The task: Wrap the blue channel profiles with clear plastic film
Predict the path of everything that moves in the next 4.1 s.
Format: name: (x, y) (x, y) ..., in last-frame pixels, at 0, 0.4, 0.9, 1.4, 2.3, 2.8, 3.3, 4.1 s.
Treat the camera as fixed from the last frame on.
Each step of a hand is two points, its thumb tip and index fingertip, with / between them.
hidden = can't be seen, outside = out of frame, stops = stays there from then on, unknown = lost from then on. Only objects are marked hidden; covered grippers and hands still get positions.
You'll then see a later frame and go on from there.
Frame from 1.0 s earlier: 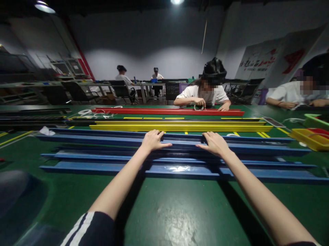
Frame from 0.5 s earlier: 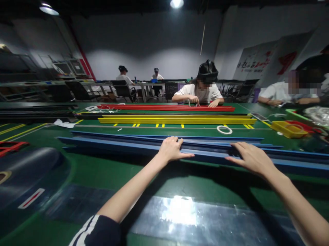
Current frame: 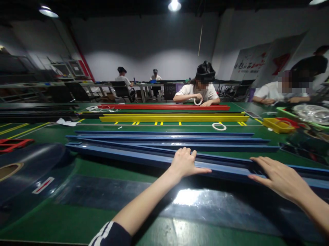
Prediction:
blue channel profile: (211, 167) (216, 172) (206, 169) (183, 162) (153, 152) (149, 151) (150, 151) (147, 150)
clear plastic film sheet: (188, 205) (188, 205) (188, 205) (188, 205) (188, 205) (188, 205) (188, 205) (174, 203)
left hand: (212, 174)/(196, 155) (219, 181)/(200, 161) (206, 174)/(191, 159) (176, 162)/(169, 152) (147, 153)/(144, 144) (142, 153)/(140, 144) (171, 192)/(171, 180) (170, 184)/(166, 180)
right hand: (248, 175)/(250, 160) (258, 183)/(259, 166) (237, 176)/(239, 164) (200, 164)/(206, 157) (190, 157)/(191, 146) (186, 154)/(188, 144) (189, 159)/(191, 149) (213, 156)/(212, 154)

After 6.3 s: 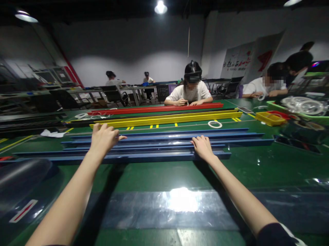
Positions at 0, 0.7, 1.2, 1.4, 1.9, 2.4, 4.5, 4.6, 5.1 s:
left hand: (125, 134)/(115, 137) (172, 160)/(172, 152) (167, 159)/(167, 153) (162, 157)/(160, 153) (157, 155)/(156, 150) (143, 154)/(143, 152) (110, 142)/(104, 138) (108, 141)/(104, 136) (107, 151)/(100, 150)
right hand: (192, 142)/(193, 143) (182, 141)/(183, 143) (199, 148)/(199, 150) (201, 152)/(201, 153) (199, 158)/(197, 154) stops

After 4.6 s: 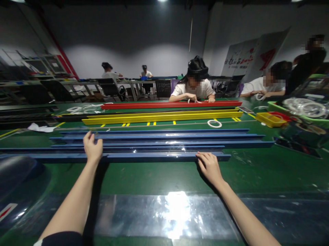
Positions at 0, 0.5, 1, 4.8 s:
left hand: (100, 139)/(95, 133) (99, 149)/(91, 148) (176, 165)/(179, 157) (196, 163)/(198, 154)
right hand: (199, 160)/(195, 156) (198, 160)/(194, 155) (197, 161)/(195, 155) (225, 153)/(226, 147)

